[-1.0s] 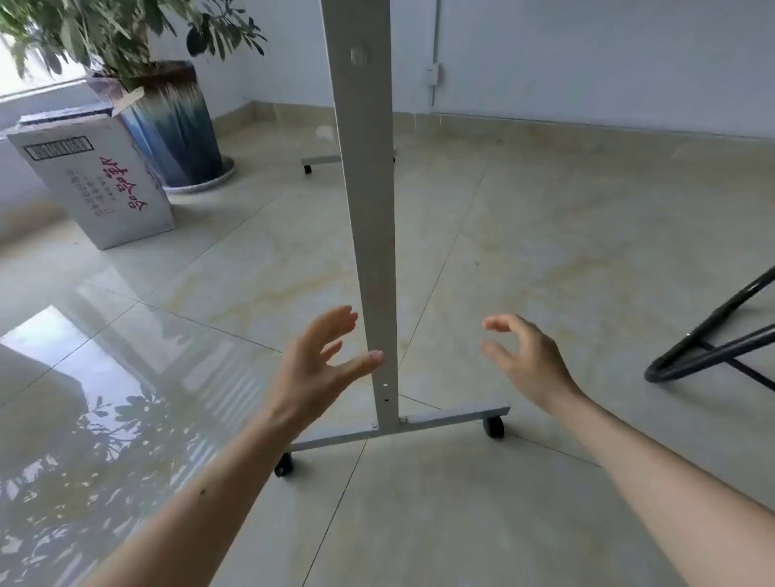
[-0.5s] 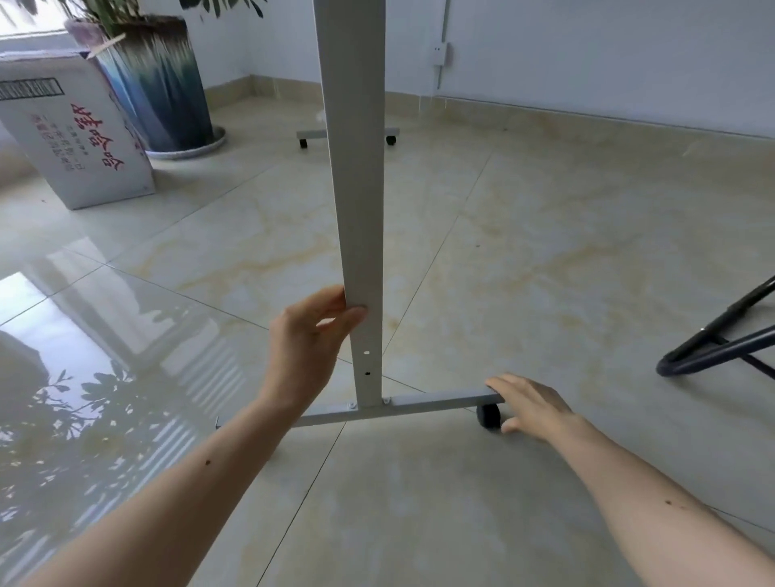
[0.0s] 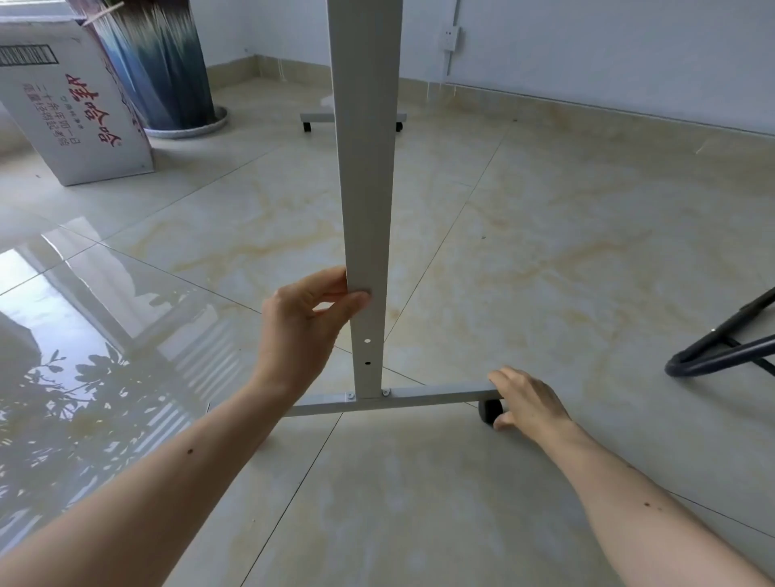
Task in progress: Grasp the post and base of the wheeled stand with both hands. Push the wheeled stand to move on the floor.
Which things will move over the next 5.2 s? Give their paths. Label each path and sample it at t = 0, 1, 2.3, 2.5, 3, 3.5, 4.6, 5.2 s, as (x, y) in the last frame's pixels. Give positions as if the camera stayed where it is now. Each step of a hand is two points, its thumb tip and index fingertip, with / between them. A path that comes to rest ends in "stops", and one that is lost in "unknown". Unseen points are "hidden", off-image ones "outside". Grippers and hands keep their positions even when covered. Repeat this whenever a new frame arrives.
gray metal wheeled stand: (367, 212) (372, 206) (385, 227) (384, 227) (387, 218) (384, 238) stops
left hand: (361, 295)/(371, 271) (274, 349)/(263, 322) (242, 450)/(243, 405) (245, 452)/(244, 404) (255, 428)/(258, 392) (229, 423)/(239, 429) (241, 412)/(255, 414) (242, 409)/(258, 407)
right hand: (497, 422)/(502, 391) (365, 304)/(371, 279) (359, 310)/(369, 298) (358, 308)/(370, 296) (394, 339)/(400, 301) (385, 323)/(383, 318) (385, 315)/(380, 311) (386, 311)/(382, 307)

